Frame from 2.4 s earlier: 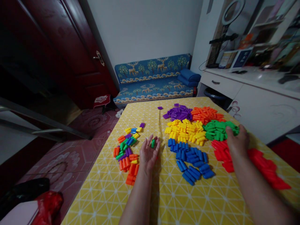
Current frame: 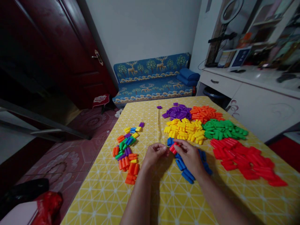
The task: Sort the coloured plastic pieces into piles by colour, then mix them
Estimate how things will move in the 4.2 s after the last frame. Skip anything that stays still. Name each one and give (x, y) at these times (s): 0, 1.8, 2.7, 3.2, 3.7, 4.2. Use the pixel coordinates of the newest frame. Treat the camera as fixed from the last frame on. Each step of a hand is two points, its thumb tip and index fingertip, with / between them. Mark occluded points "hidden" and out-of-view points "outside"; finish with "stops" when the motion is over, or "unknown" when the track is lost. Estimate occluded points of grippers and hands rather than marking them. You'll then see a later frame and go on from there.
purple plastic piece: (159, 108) (159, 108) (159, 108) (159, 108) (162, 107) (163, 113)
right hand: (176, 144)/(175, 141) (155, 158)/(153, 159) (155, 158)/(152, 159) (157, 158)/(153, 160) (155, 162)/(152, 161) (156, 161)/(152, 161)

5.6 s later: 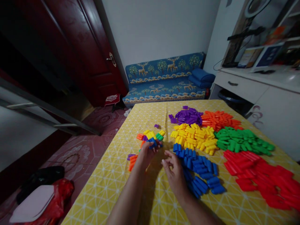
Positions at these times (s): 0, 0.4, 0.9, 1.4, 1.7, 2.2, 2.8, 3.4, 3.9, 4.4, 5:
yellow plastic piece: (150, 135) (169, 156) (171, 153) (193, 134) hidden hidden hidden hidden hidden hidden hidden
blue plastic piece: (153, 143) (161, 158) (160, 153) (162, 149) (168, 152) (205, 154) hidden hidden hidden hidden hidden
blue plastic piece: (158, 144) (158, 144) (158, 144) (158, 144) (158, 144) (158, 144) (160, 146) (168, 162) (178, 180) hidden hidden
purple plastic piece: (149, 152) (149, 152) (149, 152) (149, 152) (149, 152) (149, 152) (149, 152) (149, 152) (150, 152) (151, 151) (152, 145)
left hand: (155, 142)/(156, 141) (165, 160)/(164, 161) (166, 155)/(164, 155) (165, 150)/(166, 152) (169, 154)/(169, 160) (171, 155)/(171, 162) (159, 149)/(162, 144) (175, 159)/(175, 164) (158, 148)/(159, 150) (155, 149)/(154, 147) (155, 148)/(155, 143)
right hand: (164, 160)/(165, 152) (168, 159)/(168, 153) (174, 154)/(175, 151) (189, 136)/(192, 130) (166, 151)/(164, 146) (206, 148)/(206, 149) (185, 152)/(182, 150) (182, 154)/(179, 150) (173, 160)/(173, 154) (169, 168)/(164, 160) (168, 164)/(166, 156)

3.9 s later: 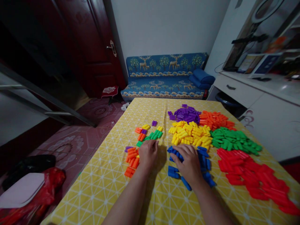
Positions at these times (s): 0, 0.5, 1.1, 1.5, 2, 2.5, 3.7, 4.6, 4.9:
purple plastic piece: (149, 145) (150, 144) (151, 139) (169, 151) (190, 117) hidden hidden hidden hidden
yellow plastic piece: (160, 129) (160, 129) (160, 129) (160, 129) (160, 129) hidden (171, 151) (169, 143) (185, 134)
green plastic piece: (158, 134) (158, 134) (158, 134) (158, 134) (158, 134) (156, 135) (164, 145) (156, 141) (156, 141)
left hand: (157, 142)/(157, 144) (153, 143)/(152, 141) (154, 142)/(154, 137) (168, 149)/(166, 148) (161, 145)/(163, 142) (158, 144)/(161, 144) (151, 135)/(151, 135) (153, 136)/(155, 141) (153, 136)/(155, 142)
right hand: (171, 154)/(171, 148) (166, 161)/(162, 154) (166, 158)/(164, 150) (171, 154)/(169, 148) (188, 119)/(188, 117) (161, 137)/(152, 130) (167, 144)/(168, 144) (171, 142)/(172, 141) (185, 135)/(185, 133)

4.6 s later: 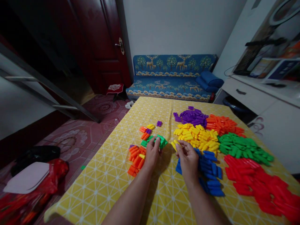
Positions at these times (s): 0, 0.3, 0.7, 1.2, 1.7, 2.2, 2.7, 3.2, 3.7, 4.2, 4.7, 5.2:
yellow plastic piece: (175, 145) (192, 137) hidden hidden hidden hidden hidden hidden hidden hidden hidden hidden
green plastic piece: (162, 142) (162, 142) (164, 144) (169, 145) (253, 149) hidden hidden hidden hidden hidden hidden hidden
green plastic piece: (158, 139) (159, 139) (162, 142) (165, 144) (167, 143) (168, 143) (174, 148) (249, 135) hidden hidden hidden hidden
left hand: (159, 137)/(160, 141) (159, 137)/(160, 143) (163, 139)/(164, 138) (166, 142)/(166, 140) (168, 143)/(166, 141) (169, 144)/(167, 141) (174, 150)/(172, 145) (157, 142)/(157, 135) (155, 142)/(152, 135) (155, 136)/(153, 131) (160, 126)/(163, 124) (161, 123)/(164, 123)
right hand: (177, 144)/(178, 143) (192, 139)/(192, 136) (184, 142)/(186, 135) (170, 151)/(170, 142) (242, 146)/(255, 145) (237, 140)/(243, 134) (174, 152)/(173, 145) (244, 138)/(247, 134) (213, 142)/(211, 137) (161, 159)/(155, 153) (162, 159)/(156, 154) (162, 162)/(155, 156)

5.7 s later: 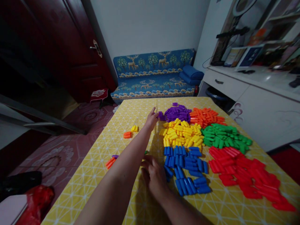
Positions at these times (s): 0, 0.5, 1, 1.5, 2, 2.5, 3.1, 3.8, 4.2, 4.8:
yellow plastic piece: (135, 129) (136, 128) (134, 130) (159, 129) hidden hidden hidden hidden hidden hidden
orange plastic piece: (128, 135) (128, 135) (128, 135) (128, 135) (134, 142) (136, 136) (156, 149) (205, 115) hidden hidden
orange plastic piece: (132, 143) (132, 143) (132, 143) (132, 143) (132, 143) (132, 143) (132, 143) (132, 143) (148, 134) (150, 132)
left hand: (158, 113)/(156, 108) (139, 128)/(138, 122) (138, 130)/(137, 128) (163, 128)/(163, 126) (135, 144)/(138, 135) (136, 137)/(138, 133) (154, 146)/(155, 143) (154, 146)/(157, 148) (154, 148)/(152, 138) (153, 140)/(154, 135)
right hand: (145, 169)/(138, 165) (144, 169)/(139, 167) (145, 169)/(139, 167) (146, 171)/(140, 166) (145, 170)/(140, 169) (147, 167)/(140, 166) (162, 150)/(162, 143) (202, 113)/(204, 112) (184, 129)/(187, 123) (160, 153)/(157, 147)

